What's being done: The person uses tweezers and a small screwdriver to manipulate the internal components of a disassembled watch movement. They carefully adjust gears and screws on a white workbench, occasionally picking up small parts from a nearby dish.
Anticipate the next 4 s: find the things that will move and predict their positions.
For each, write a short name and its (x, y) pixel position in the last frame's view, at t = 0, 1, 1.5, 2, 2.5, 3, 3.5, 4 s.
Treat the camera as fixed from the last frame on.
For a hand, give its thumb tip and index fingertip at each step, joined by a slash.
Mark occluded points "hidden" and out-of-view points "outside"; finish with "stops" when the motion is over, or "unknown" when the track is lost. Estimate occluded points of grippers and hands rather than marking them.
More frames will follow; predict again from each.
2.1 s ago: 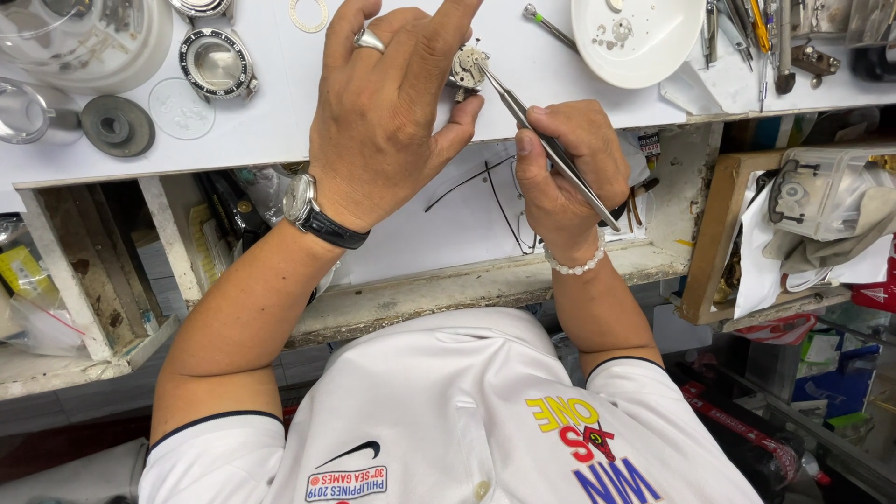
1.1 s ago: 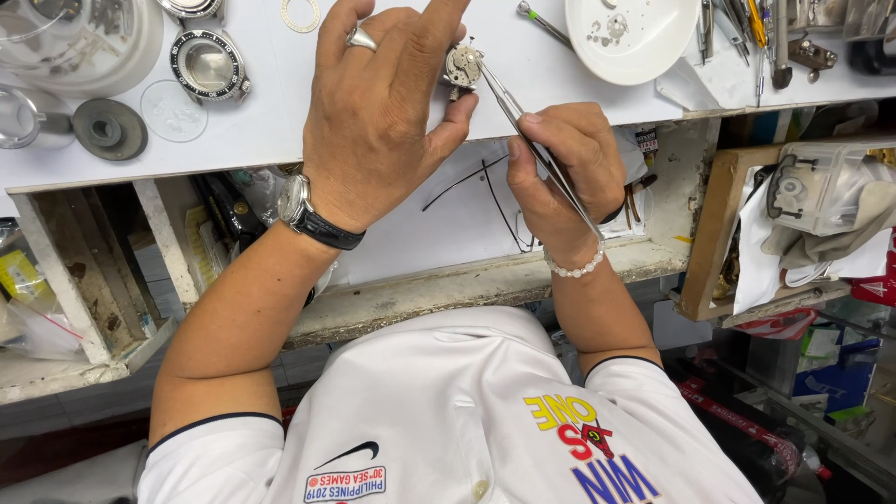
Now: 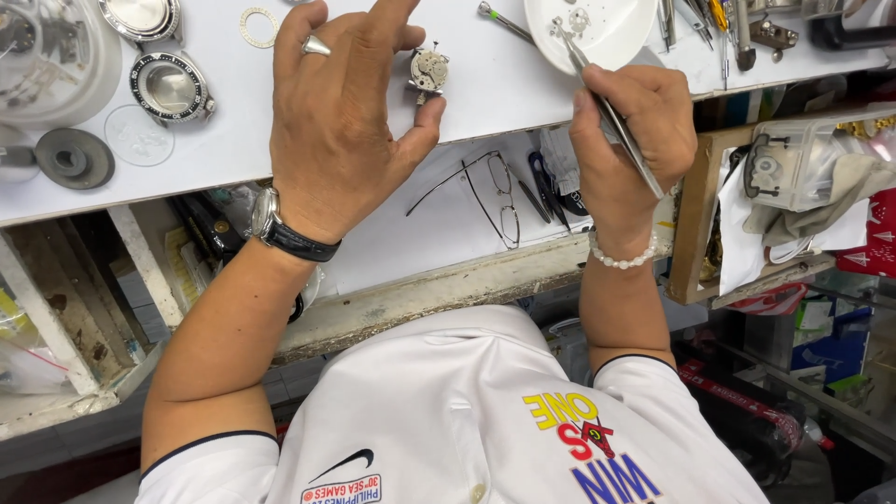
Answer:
metal tweezers: (610, 112) (515, 157) (511, 156) (601, 114) (676, 108) (511, 55) (515, 79) hidden
left hand: (427, 89)/outside (425, 94)/(406, 6) (426, 93)/(405, 7) (424, 91)/(406, 0) (451, 89)/outside (437, 85)/outside (453, 82)/outside (460, 82)/outside
right hand: (584, 84)/(594, 71) (496, 141)/(497, 139) (492, 140)/(491, 140) (581, 98)/(596, 86) (655, 67)/(673, 36) (543, 6)/(505, 20) (541, 46)/(520, 78) unknown

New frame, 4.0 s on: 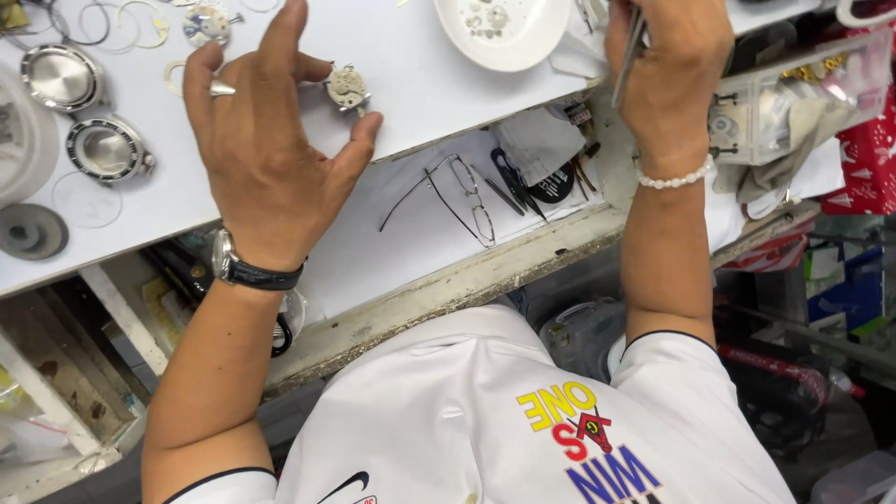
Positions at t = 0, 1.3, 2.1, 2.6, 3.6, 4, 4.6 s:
metal tweezers: hidden (509, 66) (440, 126) (334, 128) (262, 75) (258, 83) (220, 108)
watch movement in metal holder: (346, 88) (346, 88) (340, 92) (293, 145) (267, 151) (270, 145) (270, 155)
left hand: (375, 100)/(292, 13) (387, 113)/(177, 41) (347, 111)/(305, 97) (283, 172)/(258, 172) (261, 179)/(225, 182) (265, 172)/(231, 179) (269, 183)/(227, 191)

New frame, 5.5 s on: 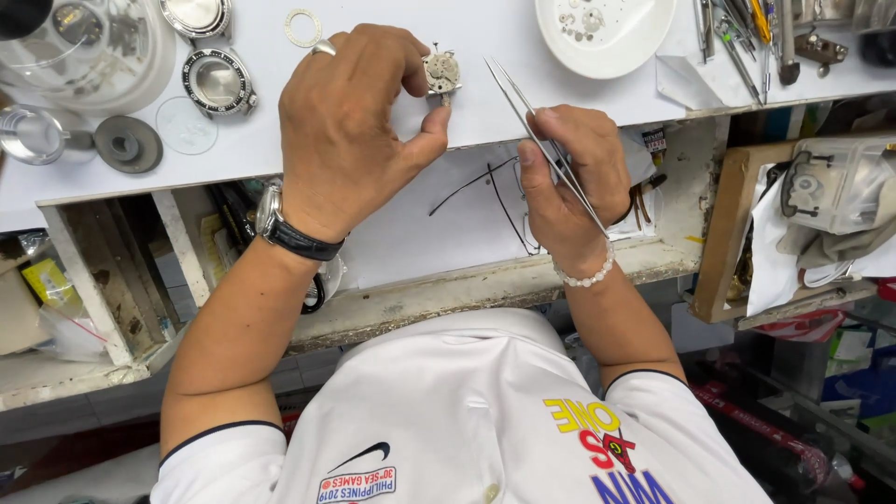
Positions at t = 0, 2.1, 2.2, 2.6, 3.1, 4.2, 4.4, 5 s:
metal tweezers: (547, 147) hidden hidden (622, 25) stops
small screwdriver with green band: (739, 66) hidden hidden (542, 58) (476, 57) (470, 61) (472, 60) (465, 66)
left hand: (434, 101)/(409, 87) (434, 88)/(411, 69) stops

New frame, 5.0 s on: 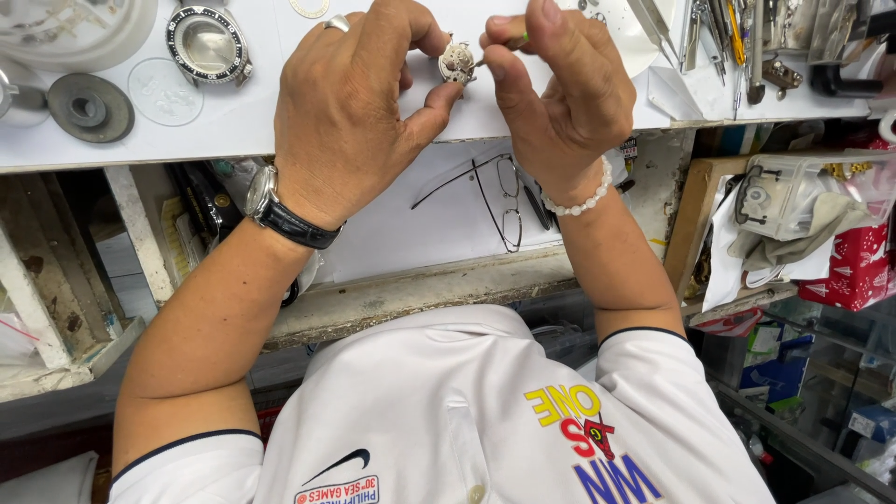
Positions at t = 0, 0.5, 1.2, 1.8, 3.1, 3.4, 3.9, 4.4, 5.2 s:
small screwdriver with green band: (507, 48) (504, 35) (506, 35) (504, 32) (507, 33) (506, 31) (487, 18) (544, 7) (618, 69)
left hand: (452, 78)/(428, 48) (449, 80)/(426, 47) (448, 80)/(427, 48) (444, 78)/(428, 47) (447, 78)/(433, 45) (448, 80)/(434, 44) (448, 82)/(439, 38) stops
right hand: (496, 44)/(540, 14) (519, 31)/outside (514, 36)/outside (510, 36)/outside (516, 28)/outside (515, 31)/outside (509, 13)/outside outside (638, 79)/(678, 58)

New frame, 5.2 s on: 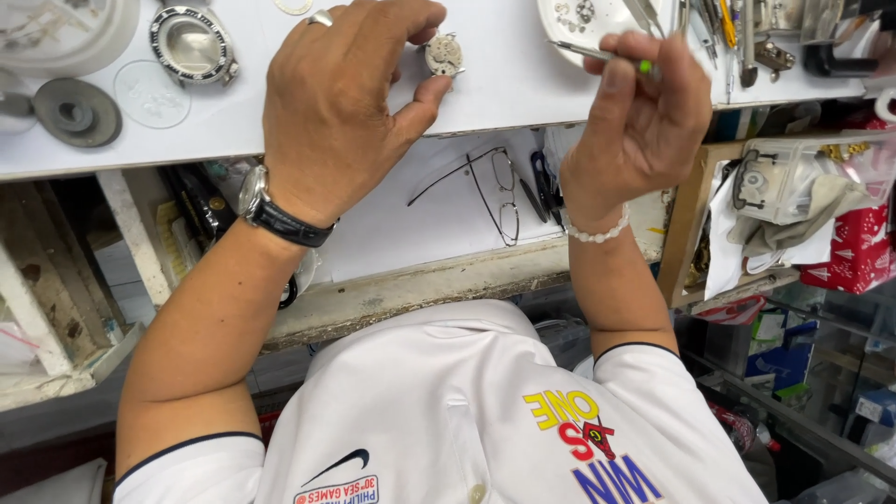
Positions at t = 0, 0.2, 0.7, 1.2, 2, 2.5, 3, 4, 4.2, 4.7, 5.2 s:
small screwdriver with green band: (605, 56) (518, 18) (458, 13) (458, 16) (446, 24) (448, 18) (460, 10) stops
right hand: (626, 66)/(664, 42) (544, 15)/outside (493, 4)/outside (490, 5)/outside (478, 4)/outside outside (469, 5)/outside (477, 2)/outside outside (481, 0)/outside (484, 6)/outside

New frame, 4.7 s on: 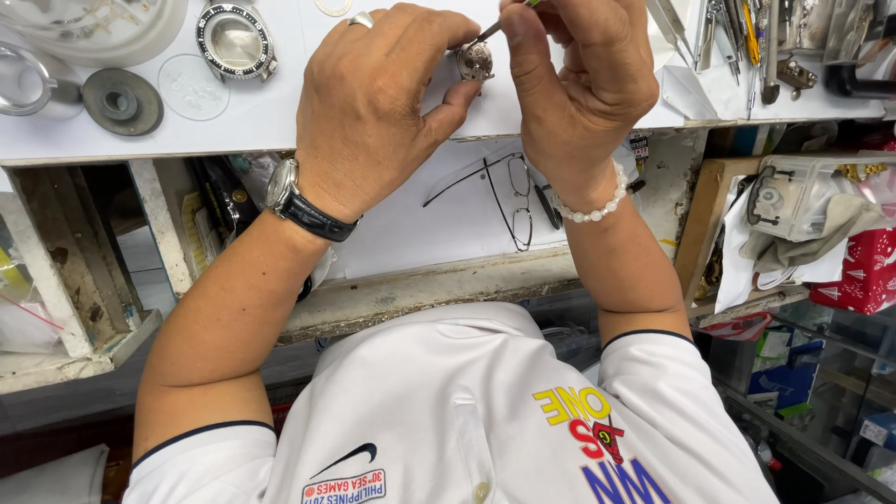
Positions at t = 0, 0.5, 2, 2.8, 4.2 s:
small screwdriver with green band: (501, 22) (501, 20) (519, 19) (635, 97) (502, 25)
left hand: (468, 75)/(465, 39) (469, 78)/(462, 43) (465, 82)/(459, 19) (467, 71)/(468, 23) (463, 71)/(452, 52)
right hand: (519, 11)/outside (520, 16)/outside (555, 15)/outside (636, 131)/(662, 131) (506, 31)/outside

